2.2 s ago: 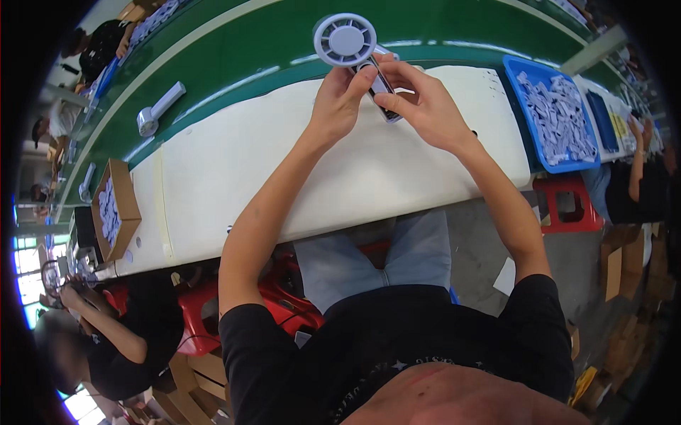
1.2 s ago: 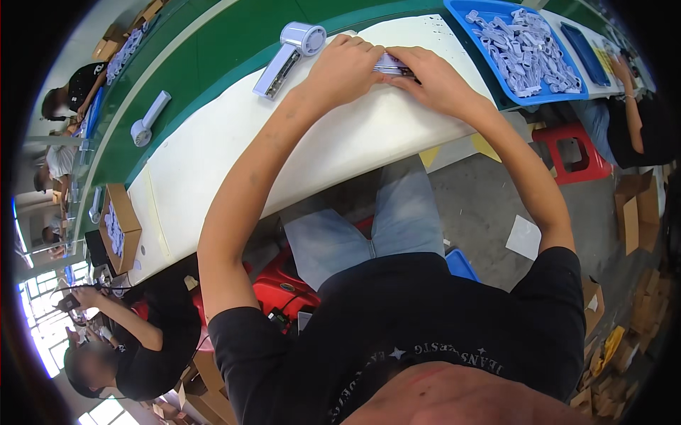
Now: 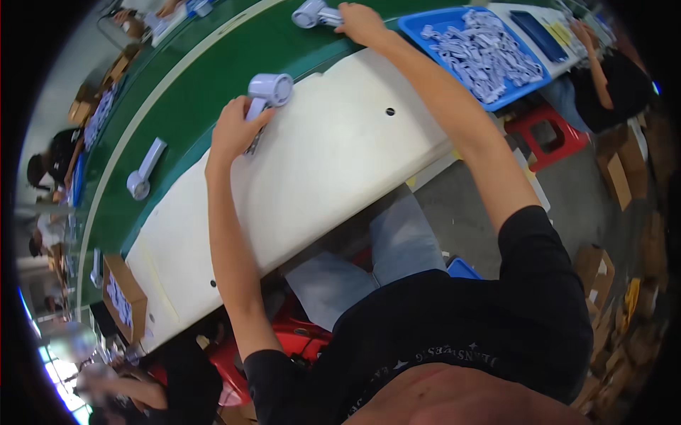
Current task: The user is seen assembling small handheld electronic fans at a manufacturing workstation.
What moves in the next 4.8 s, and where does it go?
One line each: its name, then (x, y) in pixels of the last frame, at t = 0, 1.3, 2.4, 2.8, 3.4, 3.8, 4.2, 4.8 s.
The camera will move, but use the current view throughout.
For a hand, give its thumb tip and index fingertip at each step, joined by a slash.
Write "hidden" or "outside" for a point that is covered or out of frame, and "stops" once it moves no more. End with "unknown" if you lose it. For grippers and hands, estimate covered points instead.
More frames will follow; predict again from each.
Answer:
lavender handheld fan: (322, 15) (321, 35) stops
lavender handheld fan: (263, 103) (225, 116) (222, 138) (187, 159) (205, 148) (226, 138) (227, 135) (272, 127)
small lavender handle cover: hidden (336, 103) (249, 109) (212, 138) (236, 136) (255, 130) (260, 127) (291, 118)
left hand: (269, 112)/(248, 108) (218, 101)/(242, 97) (221, 123)/(233, 110) (217, 132)/(214, 123) (217, 128)/(231, 112) (253, 127)/(255, 114) (265, 131)/(266, 111) (293, 131)/(277, 112)
right hand: (335, 27)/(341, 15) (346, 103)/(342, 96) (252, 124)/(254, 102) (221, 150)/(227, 136) (237, 153)/(236, 133) (257, 144)/(255, 118) (269, 141)/(265, 111) (297, 127)/(288, 111)

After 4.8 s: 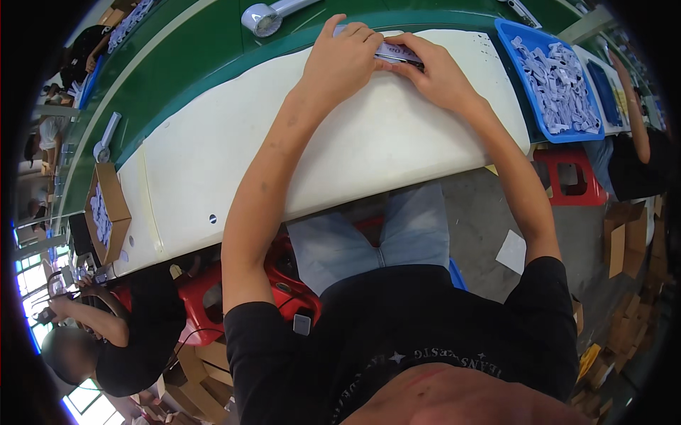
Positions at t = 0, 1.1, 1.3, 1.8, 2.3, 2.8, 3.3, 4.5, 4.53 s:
lavender handheld fan: (378, 49) outside outside outside stops
lavender handheld fan: (275, 13) outside outside outside (350, 31) (394, 24) (388, 28) (303, 24) (296, 27)
left hand: (386, 67)/(377, 40) outside outside outside (331, 0)/outside (376, 5)/(377, 4) (367, 6)/(375, 10) (276, 4)/(306, 17) (270, 5)/(302, 17)
right hand: (395, 65)/(391, 44) (439, 10)/outside outside (583, 99)/(585, 94) (560, 75)/(563, 65) (589, 72)/(590, 68) (567, 77)/(569, 68) (415, 47)/(400, 35) (407, 49)/(393, 37)

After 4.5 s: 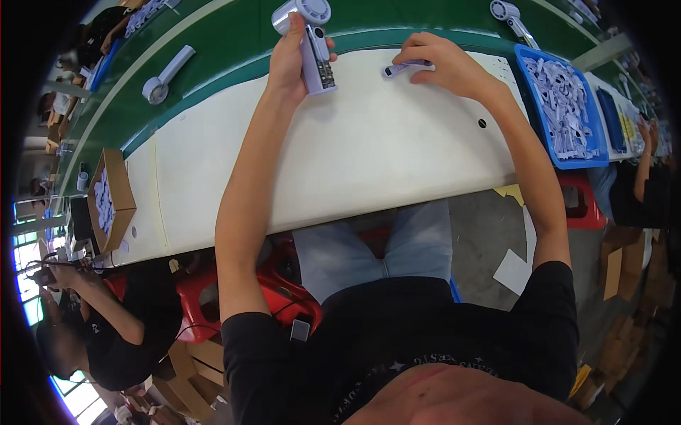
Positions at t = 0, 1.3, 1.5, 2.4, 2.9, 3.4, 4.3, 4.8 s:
lavender handheld fan: (311, 42) (322, 38) (337, 26) (491, 0) stops
lavender handheld fan: (166, 76) (166, 76) (166, 76) (204, 47) (335, 45) outside (341, 2) (348, 2)
small lavender handle cover: (413, 63) (387, 21) (425, 10) (392, 15) (382, 16) (375, 15) (372, 23) (375, 26)
left hand: (288, 16)/(316, 30) (324, 21)/(339, 34) (352, 31)/(344, 28) (212, 51)/(217, 30) (313, 81)/(345, 74) (336, 24)/(327, 37) (335, 16)/(344, 26) (347, 15)/(348, 27)
right hand: (414, 69)/(401, 56) (389, 32)/(387, 16) (425, 18)/(428, 5) (393, 23)/(395, 8) (383, 27)/(382, 10) (377, 25)/(378, 8) (372, 36)/(373, 22) (375, 39)/(378, 25)

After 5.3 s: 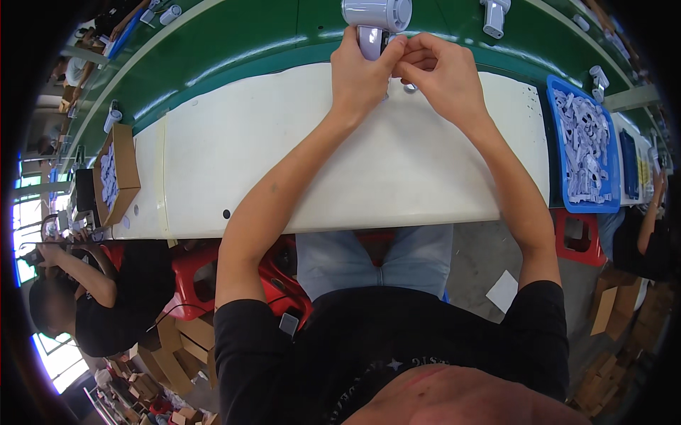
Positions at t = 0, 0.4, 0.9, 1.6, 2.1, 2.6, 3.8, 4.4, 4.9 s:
lavender handheld fan: (375, 37) (387, 34) (379, 29) (387, 35) (341, 100) (343, 100) (384, 12) (540, 53) (540, 53)
small lavender handle cover: (395, 41) (386, 44) (374, 48) (394, 45) (364, 90) (360, 87) hidden hidden hidden
small lavender handle cover: (411, 87) (411, 87) (411, 87) (411, 87) (411, 87) (411, 87) (411, 87) (421, 46) (449, 32)
left hand: (409, 40)/(379, 35) (395, 33)/(386, 34) (378, 19)/(386, 23) (340, 62)/(329, 33) (347, 116)/(346, 82) (348, 97)/(344, 80) (326, 25)/(310, 3) (402, 39)/(401, 51) (402, 22)/(402, 29)
right hand: (395, 63)/(399, 56) (388, 68)/(393, 60) (379, 66)/(384, 41) (395, 69)/(397, 35) (372, 108)/(359, 77) (374, 101)/(364, 78) (402, 31)/(403, 9) (433, 25)/(436, 10) (414, 39)/(415, 30)

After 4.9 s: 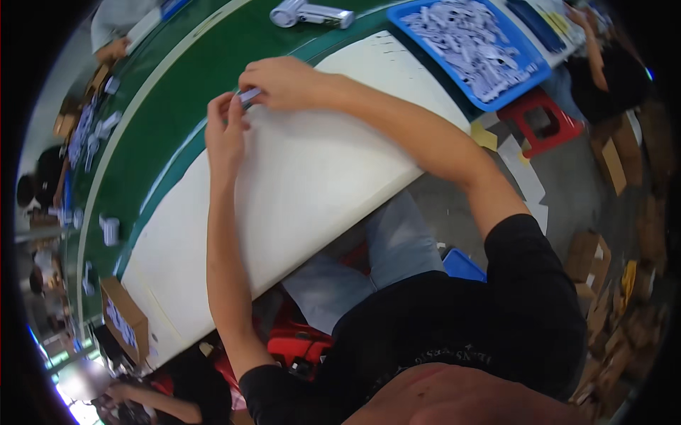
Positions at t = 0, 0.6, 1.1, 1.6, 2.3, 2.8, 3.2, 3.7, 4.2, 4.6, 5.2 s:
lavender handheld fan: (110, 229) (110, 229) (110, 229) (110, 229) (131, 170) (239, 111) (254, 114) (258, 104) (260, 100) (253, 105) (234, 118)
small lavender handle cover: (249, 96) (300, 72) (280, 87) (261, 156) (206, 208) (183, 237) (181, 227) (166, 243) (173, 237) (166, 236) (171, 206)
left hand: (233, 97)/(241, 99) (567, 219)/(616, 225) (568, 173)/(571, 178) (168, 154)/(166, 154) (114, 219)/(98, 226) (166, 141)/(172, 138) (188, 156)/(185, 142) (164, 170)/(163, 155) (210, 155)/(189, 135) (214, 151)/(194, 145) (203, 140)/(181, 133)
right hand: (256, 101)/(252, 92) (286, 88)/(282, 87) (264, 103)/(263, 103) (276, 132)/(269, 131) (251, 154)/(245, 144) (225, 171)/(222, 155) (233, 162)/(230, 148) (223, 169)/(223, 149) (229, 167)/(231, 152) (229, 169)/(231, 156) (219, 161)/(225, 150)

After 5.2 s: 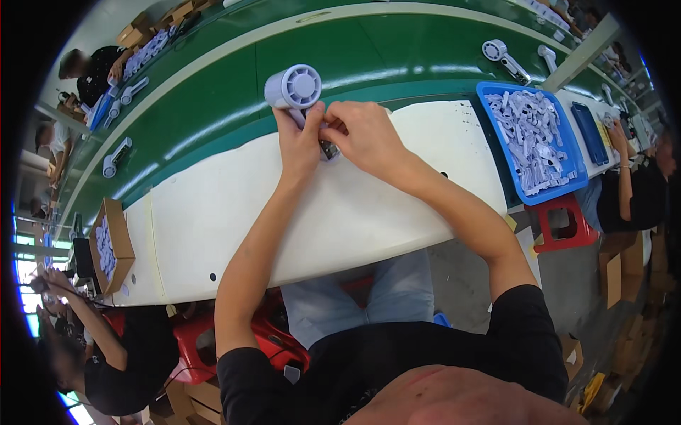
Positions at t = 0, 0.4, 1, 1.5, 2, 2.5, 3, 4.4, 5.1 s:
lavender handheld fan: (305, 108) (306, 100) (346, 120) (396, 144) (387, 155) (381, 159) (376, 160) (402, 132) (394, 142)
small lavender handle cover: (318, 121) (317, 121) (343, 118) (401, 138) (395, 151) (395, 155) (392, 156) (404, 145) (407, 143)
left hand: (318, 105)/(293, 90) (314, 97)/(307, 84) (329, 112)/(321, 99) (390, 157)/(393, 127) (389, 160)/(385, 141) (390, 166)/(388, 143) (382, 162)/(381, 147) (391, 150)/(401, 129) (389, 149)/(385, 135)
right hand: (324, 129)/(332, 123) (312, 131)/(311, 115) (346, 141)/(346, 119) (407, 153)/(403, 127) (401, 163)/(398, 140) (401, 167)/(395, 141) (395, 167)/(390, 144) (411, 156)/(408, 134) (404, 162)/(398, 134)

